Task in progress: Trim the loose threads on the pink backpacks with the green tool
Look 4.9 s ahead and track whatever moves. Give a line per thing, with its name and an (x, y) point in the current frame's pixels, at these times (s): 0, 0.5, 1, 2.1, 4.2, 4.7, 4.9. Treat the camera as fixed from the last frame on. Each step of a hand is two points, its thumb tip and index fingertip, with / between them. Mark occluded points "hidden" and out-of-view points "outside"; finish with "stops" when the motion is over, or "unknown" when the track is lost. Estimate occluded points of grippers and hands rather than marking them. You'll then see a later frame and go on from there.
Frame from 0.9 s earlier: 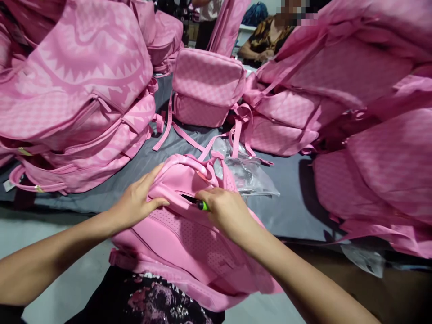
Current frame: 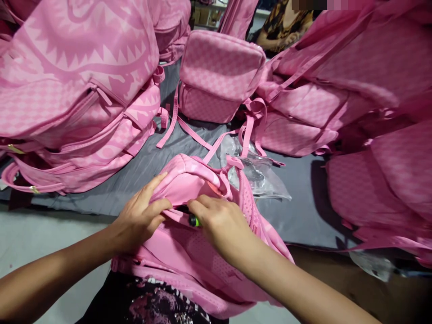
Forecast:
green thread trimming tool: (194, 221) (192, 221) (179, 199) (172, 218) hidden (262, 222) (255, 239)
pink patterned backpack: (199, 243) (196, 242) (191, 243) (190, 244) (252, 6) stops
pink patterned backpack: (74, 63) (74, 63) (74, 63) (74, 63) (64, 66) hidden (142, 110)
left hand: (158, 209)/(169, 206) (160, 210)/(167, 206) (160, 210)/(163, 189) (153, 208)/(153, 171) (101, 94)/(77, 76) unknown
right hand: (202, 209)/(195, 217) (192, 209)/(186, 215) (166, 207)/(176, 205) (170, 206)/(170, 205) unknown

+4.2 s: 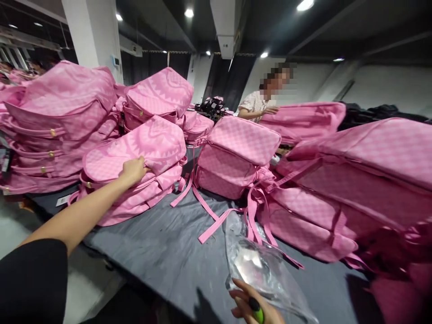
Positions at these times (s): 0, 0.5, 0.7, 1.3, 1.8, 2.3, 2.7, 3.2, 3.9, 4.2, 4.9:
green thread trimming tool: hidden (228, 296) (228, 323) outside (185, 294) outside outside outside (208, 291) (203, 284) (213, 237)
pink patterned backpack: (138, 153) (115, 106) (163, 193) (164, 291) (174, 268) (177, 278) (179, 270) (189, 274) (178, 261) (173, 259) (177, 260)
left hand: (149, 168)/(142, 158) (51, 86)/(67, 91) (118, 192)/(122, 183) outside outside (222, 277)/(217, 259) (208, 287)/(212, 275) (209, 278)/(211, 255) (207, 267)/(202, 262) (206, 266)/(202, 260) (196, 224)/(200, 207)

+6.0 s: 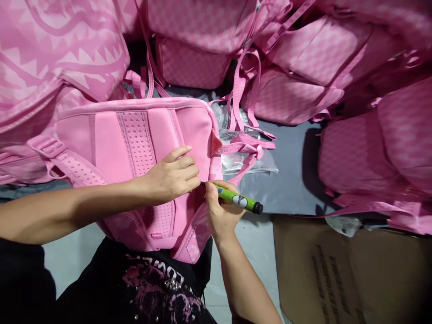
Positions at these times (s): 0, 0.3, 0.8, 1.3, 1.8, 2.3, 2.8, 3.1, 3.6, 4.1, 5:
green thread trimming tool: (234, 198) (234, 198) (233, 198) (227, 191) hidden (198, 274) (208, 252) (218, 227) (239, 203) (208, 154) (206, 161)
pink patterned backpack: (138, 171) (140, 172) (139, 172) (152, 206) outside (166, 249) (174, 234) (172, 224) (170, 214) (166, 208) (170, 205)
left hand: (199, 182)/(190, 182) (197, 180)/(189, 181) (198, 180)/(190, 180) (185, 177)/(184, 166) (179, 293)/(158, 304) (168, 184)/(189, 142) (182, 187)/(225, 159) (187, 170)/(220, 150) (188, 166)/(219, 141) (190, 169)/(216, 133) (188, 164)/(212, 133)

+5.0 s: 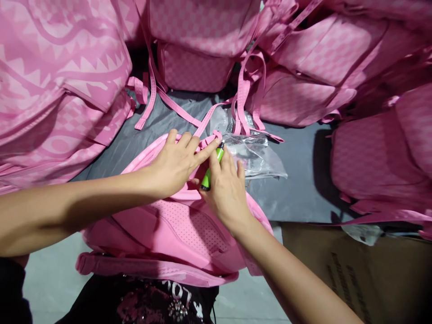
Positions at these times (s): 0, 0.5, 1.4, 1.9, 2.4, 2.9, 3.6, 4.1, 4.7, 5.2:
green thread trimming tool: (213, 167) (215, 189) (192, 185) (196, 186) (192, 189) (186, 197) (181, 200) (171, 192) (174, 189) (171, 186)
pink patterned backpack: (175, 216) (180, 219) (174, 219) (174, 219) (172, 228) (187, 235) (192, 242) (187, 233) (185, 231) (186, 227)
left hand: (194, 171)/(219, 139) (189, 170)/(217, 141) (186, 171)/(216, 144) (186, 169)/(215, 144) (177, 166)/(208, 136) (160, 172)/(194, 136) (149, 171)/(189, 133) (148, 168)/(177, 130) (148, 166)/(177, 129) (150, 165)/(176, 130)
right hand: (200, 177)/(212, 148) (211, 192)/(201, 189) (210, 195)/(191, 189) (215, 199)/(193, 189) (207, 200)/(192, 191) (186, 200)/(175, 187) (184, 206)/(171, 193) (177, 199)/(166, 186) (176, 194)/(165, 180) (174, 191)/(163, 179)

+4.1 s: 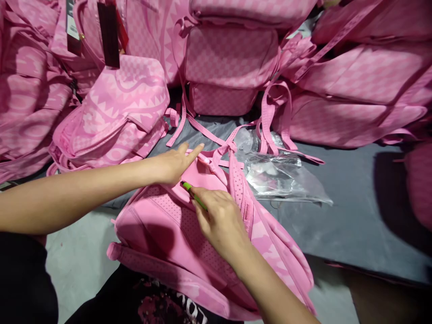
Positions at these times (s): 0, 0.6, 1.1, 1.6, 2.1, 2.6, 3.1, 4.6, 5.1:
green thread trimming tool: (194, 195) (197, 193) (195, 191) (194, 189) (196, 189) (196, 189) hidden (247, 189) (250, 201)
pink patterned backpack: (206, 238) (204, 236) (206, 233) (205, 231) (206, 230) (190, 228) (189, 227) (187, 236) (180, 229)
small dark card: hidden hidden hidden hidden hidden hidden hidden (214, 177) (193, 189)
left hand: (176, 175)/(202, 146) (177, 174)/(202, 146) (178, 173)/(202, 147) (179, 173)/(202, 147) (180, 172)/(201, 147) (181, 170)/(200, 147) (181, 171)/(199, 148) (180, 174)/(202, 146) (170, 192)/(171, 157)
right hand: (199, 201)/(191, 190) (199, 197)/(190, 185) (197, 195)/(188, 184) (196, 193)/(188, 184) (197, 193)/(189, 184) (200, 194)/(193, 185) (319, 210)/(312, 201) (232, 182)/(223, 184) (200, 193)/(198, 199)

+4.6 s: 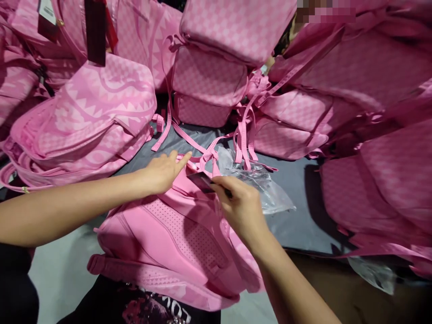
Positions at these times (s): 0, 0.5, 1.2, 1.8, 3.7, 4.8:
green thread trimming tool: (228, 193) (229, 202) hidden hidden (326, 20) (259, 213)
pink patterned backpack: (175, 238) (172, 235) (171, 237) (170, 240) hidden outside
pink patterned backpack: (88, 112) (88, 112) (88, 112) (88, 112) (88, 112) (67, 112)
small dark card: (201, 182) (180, 193) hidden hidden hidden hidden
left hand: (168, 179)/(189, 153) (159, 196)/(161, 162) stops
right hand: (216, 187)/(209, 188) (186, 196)/(184, 202) (163, 180)/(163, 184) (170, 187)/(160, 184) (295, 28)/outside (236, 204)/(229, 192)

